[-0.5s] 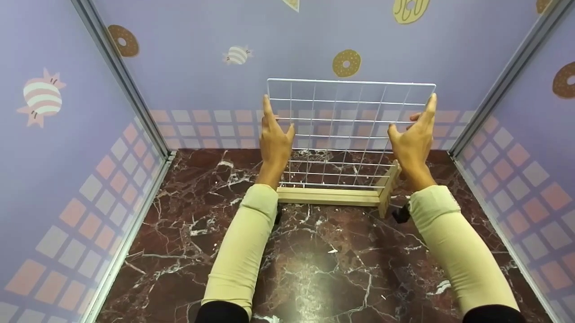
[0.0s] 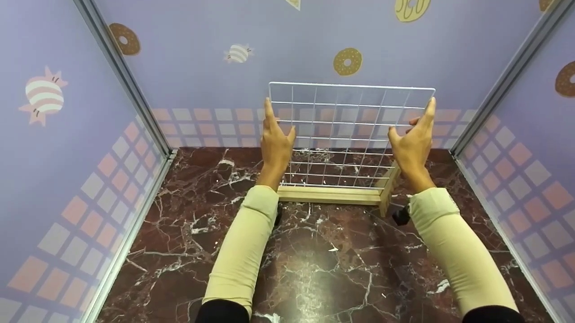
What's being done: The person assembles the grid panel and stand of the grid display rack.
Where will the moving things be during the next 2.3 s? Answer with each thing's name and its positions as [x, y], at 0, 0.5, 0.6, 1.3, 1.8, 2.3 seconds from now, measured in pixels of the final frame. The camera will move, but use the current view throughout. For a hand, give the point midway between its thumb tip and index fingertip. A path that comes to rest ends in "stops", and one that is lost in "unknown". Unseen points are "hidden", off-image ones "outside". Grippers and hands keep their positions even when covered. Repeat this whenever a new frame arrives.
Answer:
white wire grid panel: [345, 141] [344, 146] [345, 146] [343, 151] stops
left hand: [277, 110] [279, 115] [279, 115] [279, 121] [277, 125] [276, 126]
right hand: [409, 110] [408, 116] [407, 117] [404, 123] stops

